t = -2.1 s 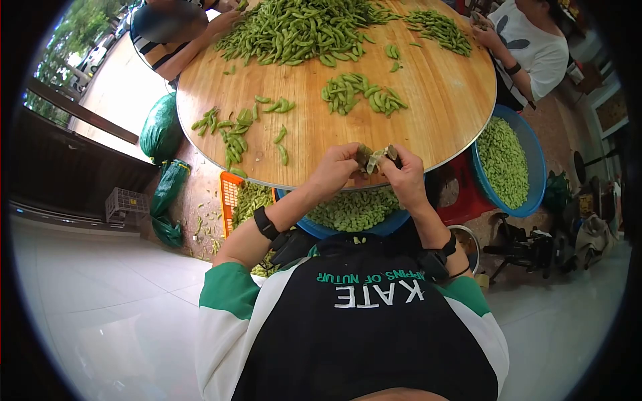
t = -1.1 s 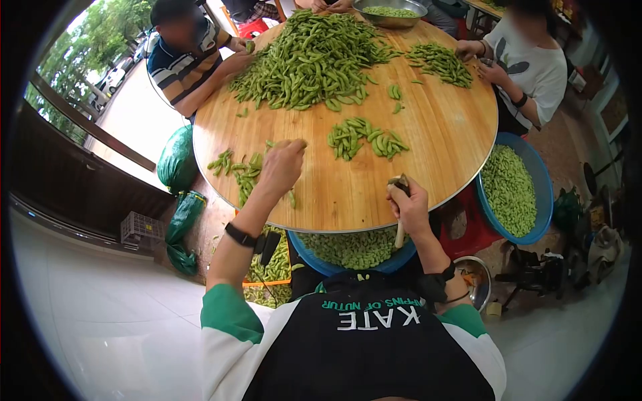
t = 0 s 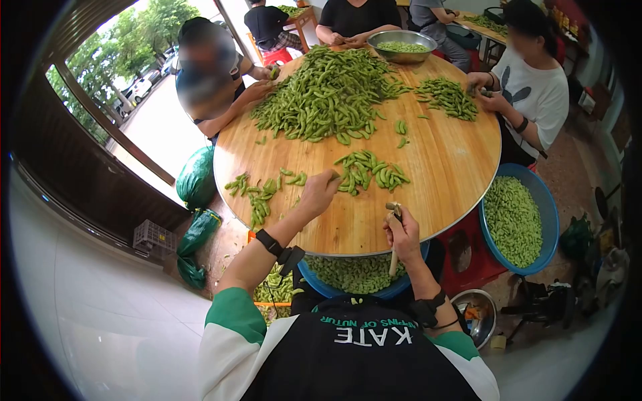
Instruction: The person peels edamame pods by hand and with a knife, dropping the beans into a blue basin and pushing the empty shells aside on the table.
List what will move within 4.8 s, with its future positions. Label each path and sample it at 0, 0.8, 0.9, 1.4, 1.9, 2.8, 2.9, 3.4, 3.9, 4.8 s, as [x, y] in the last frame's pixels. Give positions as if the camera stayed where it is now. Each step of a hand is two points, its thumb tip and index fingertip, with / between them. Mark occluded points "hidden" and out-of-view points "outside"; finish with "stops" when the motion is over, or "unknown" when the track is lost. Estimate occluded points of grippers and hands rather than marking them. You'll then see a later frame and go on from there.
small knife with cream handle: [395, 249] [372, 250] [371, 253] [360, 259] [366, 261] [378, 264] hidden hidden hidden [378, 269]
green edamame pod: hidden [357, 205] [354, 207] [349, 211] [352, 214] [362, 222] [363, 225] [352, 234] [340, 231] hidden
left hand: [338, 180]/[335, 179] [348, 211]/[354, 212] [345, 213]/[351, 214] [341, 219]/[342, 218] [345, 217]/[347, 218] [356, 227]/[353, 224] [356, 231]/[356, 227] [346, 243]/[341, 243] [335, 242]/[338, 235] [350, 206]/[351, 209]
right hand: [390, 215]/[386, 210] [367, 217]/[357, 209] [365, 218]/[354, 211] [356, 219]/[347, 213] [363, 219]/[352, 215] [365, 229]/[369, 220] [366, 231]/[371, 221] [354, 239]/[357, 232] [368, 242]/[367, 237] [360, 244]/[355, 245]

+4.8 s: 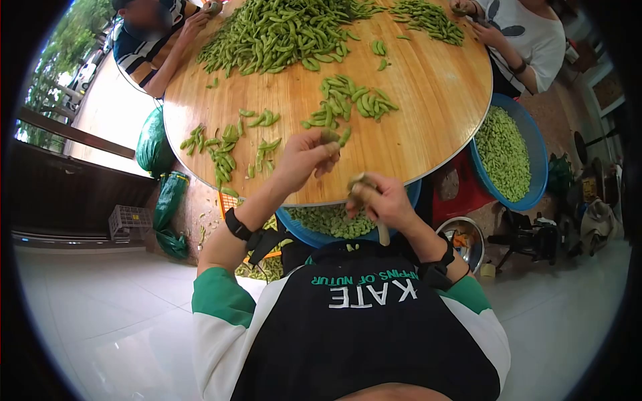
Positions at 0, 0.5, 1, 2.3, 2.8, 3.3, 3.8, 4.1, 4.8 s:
green edamame pod: [344, 137] [359, 167] [360, 165] [361, 168] [360, 179] [364, 181] [307, 172] hidden hidden
left hand: [334, 145]/[336, 148] [348, 175]/[350, 177] [348, 169]/[348, 169] [355, 165]/[355, 172] [355, 185]/[353, 180] [358, 186]/[360, 178] [299, 175]/[305, 170] [259, 146]/[262, 140] [303, 134]/[305, 128]
right hand: [355, 193]/[348, 193] [371, 184]/[354, 170] [368, 179]/[355, 169] [370, 180]/[360, 172] [365, 184]/[369, 172] [370, 185]/[377, 172] [371, 210]/[371, 198] [377, 163]/[383, 149] [341, 180]/[338, 168]

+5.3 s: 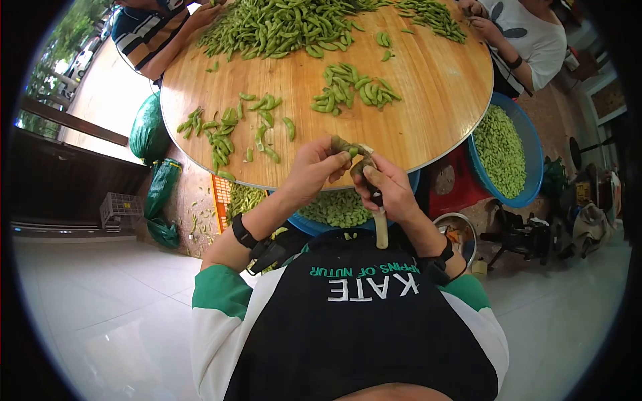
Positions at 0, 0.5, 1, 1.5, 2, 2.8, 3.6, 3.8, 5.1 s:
small knife with cream handle: [379, 211] [378, 220] [380, 222] [382, 223] [383, 225] [378, 208] [390, 214] [391, 218] [404, 219]
green edamame pod: [352, 152] [356, 168] [355, 174] [351, 182] hidden hidden hidden hidden hidden
green edamame pod: hidden hidden hidden hidden hidden [360, 152] [365, 156] [364, 161] [371, 169]
left hand: [346, 156]/[348, 156] [349, 171]/[351, 171] [349, 165]/[352, 168] [343, 187]/[344, 189] [313, 108]/[313, 101] [351, 156]/[349, 154] [357, 160]/[357, 157] [356, 162]/[348, 155] [366, 169]/[374, 166]
right hand: [367, 170]/[353, 156] [367, 183]/[353, 163] [364, 184]/[361, 163] [357, 191]/[357, 177] [355, 201]/[353, 192] [370, 167]/[356, 150] [379, 167]/[367, 161] [379, 168]/[368, 164] [388, 180]/[376, 171]

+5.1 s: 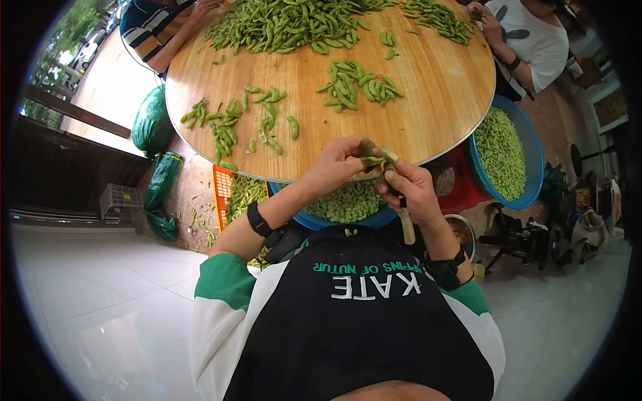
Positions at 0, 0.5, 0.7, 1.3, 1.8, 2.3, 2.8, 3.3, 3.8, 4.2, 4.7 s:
small knife with cream handle: [404, 212] [394, 208] [390, 207] [381, 196] [383, 198] [391, 206] [390, 210] [395, 210] [398, 199] [387, 209] [383, 204]
green edamame pod: hidden hidden hidden [361, 138] [365, 144] [368, 151] [367, 146] [366, 166] [386, 147] [366, 162] hidden
left hand: [368, 162]/[375, 158] [302, 114]/[306, 106] [326, 106]/[328, 99] [353, 140]/[356, 144] [357, 142]/[359, 144] [362, 155]/[353, 147] [364, 153]/[360, 150] [364, 159]/[369, 155] [364, 136]/[368, 125] [358, 161]/[358, 147] [312, 83]/[315, 77]
right hand: [390, 172]/[378, 163] [381, 168]/[369, 154] [376, 168]/[363, 157] [372, 154]/[359, 145] [375, 157]/[363, 144] [381, 160]/[369, 150] [384, 161]/[371, 150] [373, 176]/[366, 158] [395, 157]/[387, 137] [372, 172]/[359, 151] [370, 167]/[361, 152]

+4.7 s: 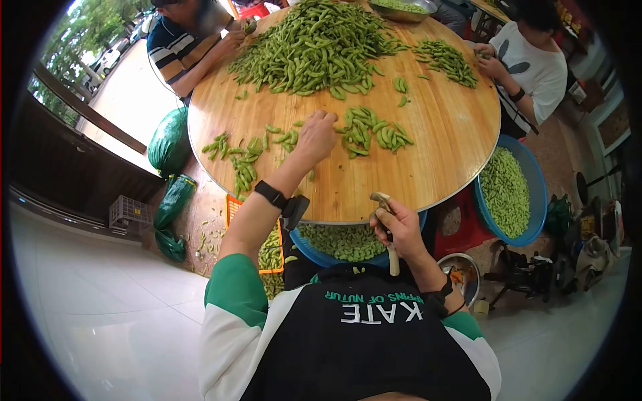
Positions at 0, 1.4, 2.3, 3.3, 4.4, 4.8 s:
green edamame pod: hidden [377, 187] [379, 194] [378, 202] hidden hidden
left hand: [330, 128]/[332, 123] [368, 192]/[370, 186] [375, 198]/[374, 190] [374, 192]/[376, 199] [340, 155]/[345, 148] [359, 161]/[359, 155]
right hand: [380, 212]/[372, 198] [386, 203]/[372, 187] [392, 203]/[379, 193] [392, 211]/[377, 198] [391, 212]/[383, 196] [395, 198]/[385, 187]

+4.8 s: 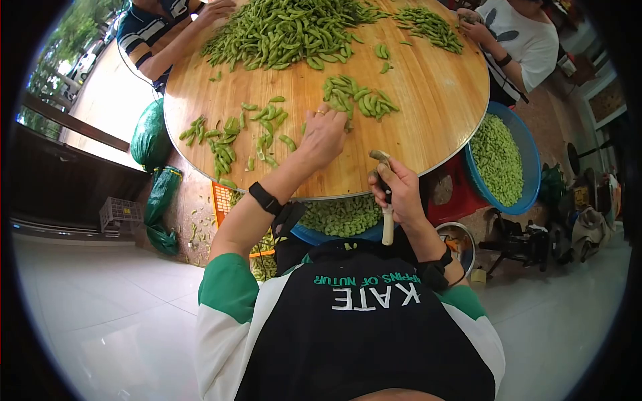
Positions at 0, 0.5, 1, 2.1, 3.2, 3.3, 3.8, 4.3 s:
small knife with cream handle: [387, 208] [383, 209] [386, 212] [386, 214] [400, 204] [397, 207] [383, 216] [381, 219]
green edamame pod: hidden [367, 158] [370, 166] [360, 173] hidden hidden hidden hidden
small green edamame pod: hidden [332, 134] [332, 134] [332, 134] hidden hidden [363, 168] [361, 167]
left hand: [342, 131]/[341, 124] [361, 160]/[361, 157] [362, 164]/[365, 162] [354, 166]/[357, 171] [336, 137]/[332, 131] [340, 134]/[332, 130] [359, 166]/[359, 162] [356, 171]/[357, 170]
right hand: [382, 167]/[371, 157] [379, 168]/[367, 161] [377, 179]/[367, 162] [371, 181]/[362, 167] [378, 173]/[380, 169] [378, 177]/[378, 173] [372, 178]/[363, 173] [370, 183]/[359, 173]

